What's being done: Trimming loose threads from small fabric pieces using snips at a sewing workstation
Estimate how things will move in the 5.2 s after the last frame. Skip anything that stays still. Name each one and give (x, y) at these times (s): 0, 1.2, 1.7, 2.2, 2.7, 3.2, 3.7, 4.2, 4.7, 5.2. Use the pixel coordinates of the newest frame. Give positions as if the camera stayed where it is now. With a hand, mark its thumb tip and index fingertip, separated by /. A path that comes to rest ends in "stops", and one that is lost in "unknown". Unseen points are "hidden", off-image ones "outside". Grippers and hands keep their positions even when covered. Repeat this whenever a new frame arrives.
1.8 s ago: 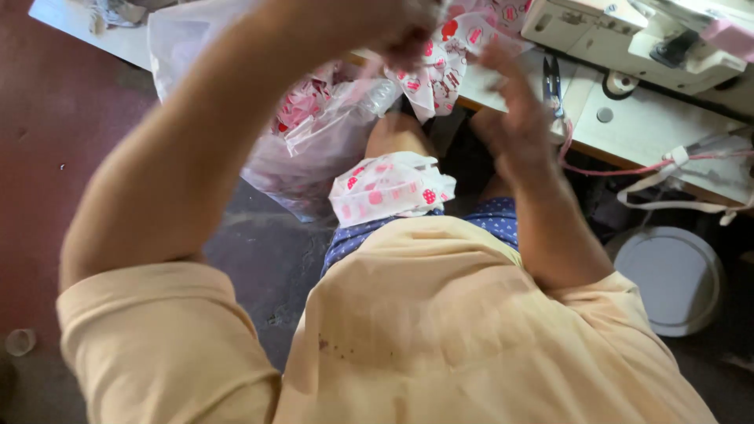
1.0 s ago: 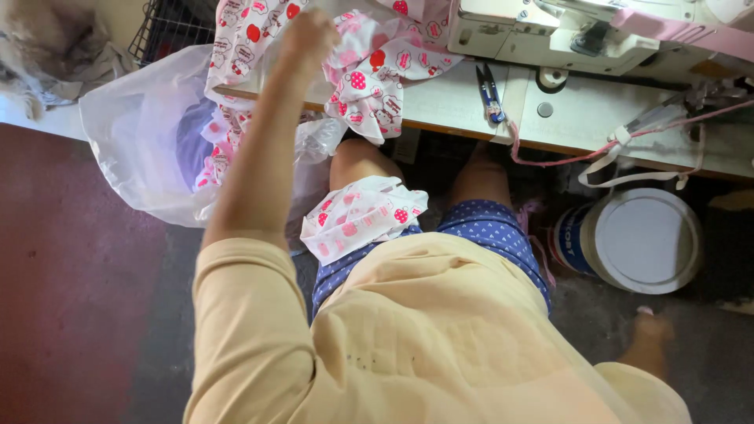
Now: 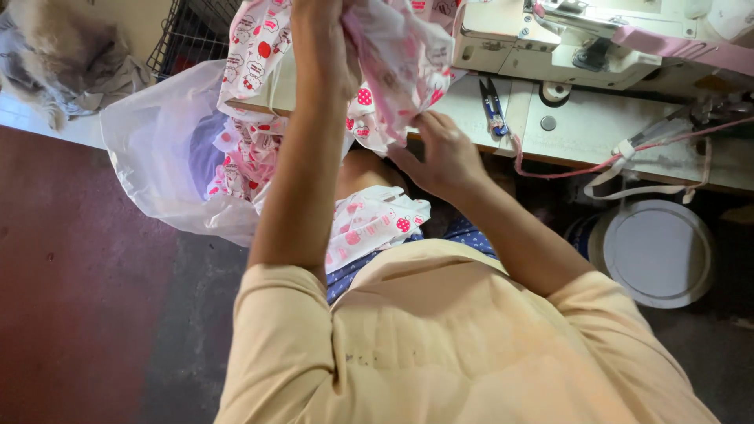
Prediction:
dark blue thread snips: (492, 108) (490, 98) (502, 101) (487, 99) (497, 96) (473, 116) (470, 114) (464, 114) (466, 115) (460, 115)
white and pink printed fabric piece: hidden (395, 120) (362, 113) (375, 112) (382, 115) (379, 118) (379, 119) (377, 114) stops
pink binding strip: hidden (391, 81) (354, 80) (368, 79) (374, 87) stops
right hand: (399, 150)/(412, 127) (490, 108)/(502, 98) (515, 111)/(516, 117) (464, 106)/(475, 116) (497, 98)/(491, 92) (467, 116)/(469, 109) (466, 114)/(467, 111) (462, 118)/(464, 115) (463, 111)/(463, 112) (456, 119)/(461, 119)

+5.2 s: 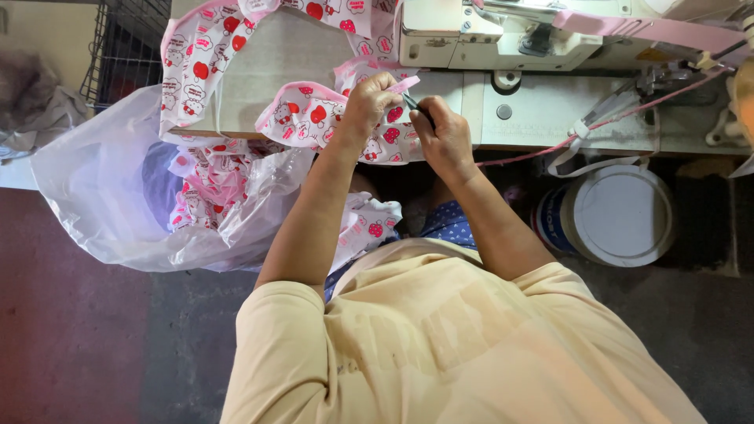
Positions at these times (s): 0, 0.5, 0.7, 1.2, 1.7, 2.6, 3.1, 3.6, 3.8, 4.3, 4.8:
dark blue thread snips: (417, 108) (418, 106) (420, 102) (428, 107) (424, 119) (427, 106) (426, 19) (437, 5) (439, 2) outside (395, 21)
white and pink printed fabric piece: (328, 120) (329, 119) (327, 117) (319, 117) (320, 123) (355, 132) (362, 95) (373, 88) (373, 85) (360, 91) (354, 98)
pink binding strip: (322, 88) (323, 88) (323, 86) (319, 85) (317, 89) (376, 108) (348, 65) (341, 67) (345, 63) (341, 65) (333, 78)
left hand: (399, 100)/(391, 100) (402, 105)/(390, 104) (401, 108)/(395, 106) (388, 109)/(389, 114) (402, 104)/(398, 107) (349, 93)/(348, 83) unknown
right hand: (413, 114)/(418, 113) (411, 111)/(418, 110) (410, 107)/(416, 109) (413, 115)/(419, 92) (413, 109)/(415, 108) (417, 95)/(424, 98) (432, 10)/(435, 7) outside/(460, 1) outside/(460, 2) outside (403, 14)/(407, 20)

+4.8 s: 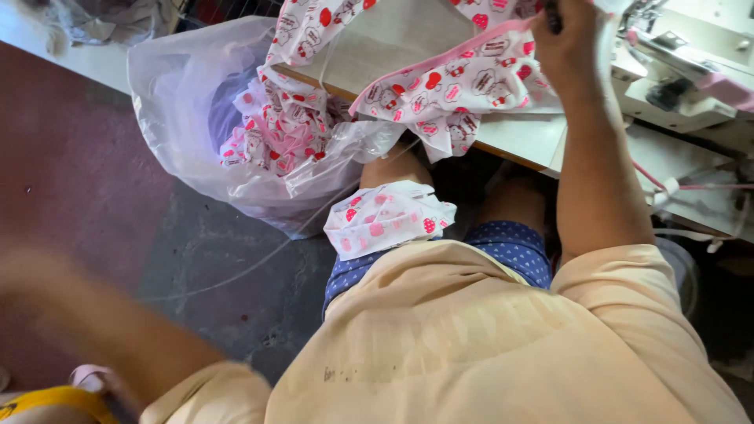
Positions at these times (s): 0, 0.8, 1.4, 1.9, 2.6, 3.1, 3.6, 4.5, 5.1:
dark blue thread snips: (551, 16) (592, 131) stops
white and pink printed fabric piece: (459, 82) (477, 94) (479, 120) (492, 143) (557, 147) (471, 189) (680, 216) (411, 220) (411, 220)
pink binding strip: (445, 57) (483, 36) (469, 108) (457, 178) (433, 130) (425, 174) (133, 56) (634, 296) hidden
right hand: (541, 16)/(544, 23) (524, 106)/(547, 84) (525, 103)/(511, 89) (543, 120)/(534, 103) (693, 109)/(690, 136) (525, 211)/(539, 209) (601, 193)/(600, 204) (638, 307)/(636, 298) (645, 207)/(643, 212)

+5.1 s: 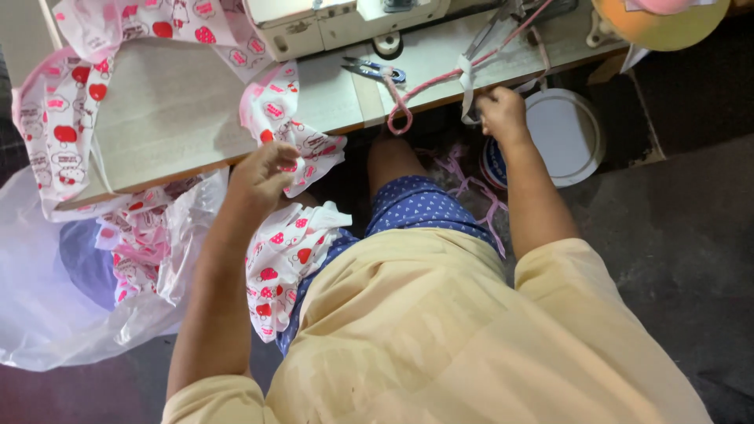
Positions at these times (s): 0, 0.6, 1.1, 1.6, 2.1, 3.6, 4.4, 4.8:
dark blue thread snips: (376, 71) (376, 71) (376, 71) (376, 71) (376, 71) (327, 128) (323, 125) (311, 134)
white and pink printed fabric piece: (286, 127) (286, 127) (289, 142) (258, 144) (210, 118) (237, 152) (282, 157) (300, 164)
left hand: (289, 179)/(299, 157) (351, 167)/(362, 152) (255, 135)/(240, 119) (237, 128)/(226, 123) (166, 112)/(142, 61) (277, 128)/(272, 137) (292, 136)/(300, 132) (296, 139)/(297, 133)
right hand: (480, 103)/(482, 107) (493, 243)/(492, 233) (488, 181)/(496, 168) (444, 150)/(443, 128) (347, 183)/(332, 170) (313, 142)/(310, 113) (317, 132)/(314, 120) (306, 137)/(305, 132)

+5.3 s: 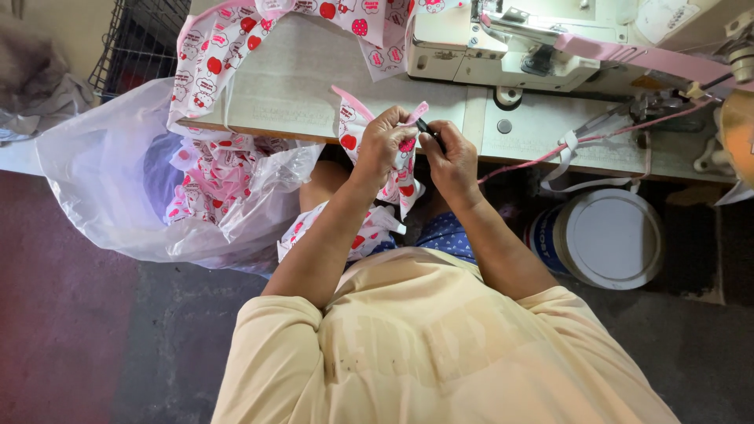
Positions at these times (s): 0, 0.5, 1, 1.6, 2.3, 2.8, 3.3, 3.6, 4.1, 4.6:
dark blue thread snips: (429, 132) (427, 131) (431, 131) (428, 135) (428, 133) (426, 136) (424, 137) (422, 134) (426, 135) (451, 133)
white and pink printed fabric piece: (395, 155) (397, 153) (401, 158) (401, 158) (398, 157) (400, 157) (397, 163) (395, 165) (396, 171) (397, 173)
left hand: (411, 132)/(413, 127) (409, 125)/(411, 121) (411, 130)/(414, 129) (410, 131)/(409, 134) (409, 131)/(408, 131) (403, 130)/(402, 130) (404, 140)/(403, 137) (403, 146)/(403, 139) (404, 145)/(401, 146) (403, 163)/(400, 153)

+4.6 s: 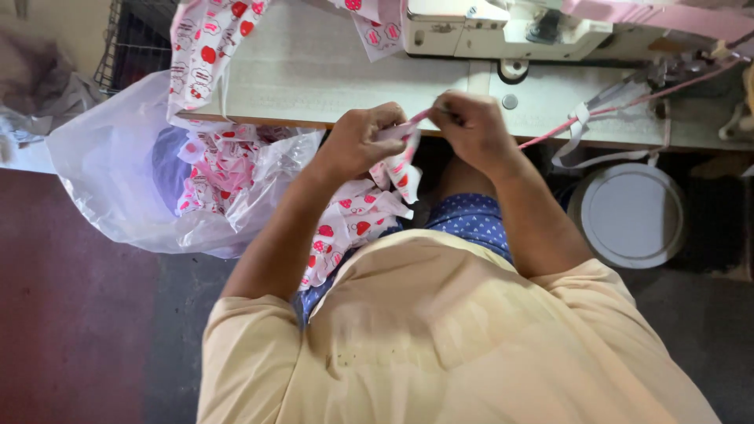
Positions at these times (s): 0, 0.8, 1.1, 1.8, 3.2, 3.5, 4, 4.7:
dark blue thread snips: (450, 114) (485, 106) (479, 108) (480, 105) (514, 75) (505, 89) (484, 96) (534, 80)
white and pink printed fabric piece: (397, 159) (351, 85) (356, 83) (355, 82) (396, 84) (372, 90) (361, 92) (431, 110)
left hand: (403, 148)/(400, 137) (433, 91)/(435, 76) (457, 87)/(453, 89) (453, 83)/(445, 88) (384, 114)/(384, 96) (479, 93)/(472, 89) (454, 78)/(458, 84) (439, 117)/(431, 115)
right hand: (432, 105)/(437, 115) (475, 85)/(468, 83) (468, 86)/(464, 87) (460, 94)/(461, 98) (498, 62)/(498, 77) (490, 72)/(490, 81) (469, 80)/(468, 90) (508, 63)/(510, 81)

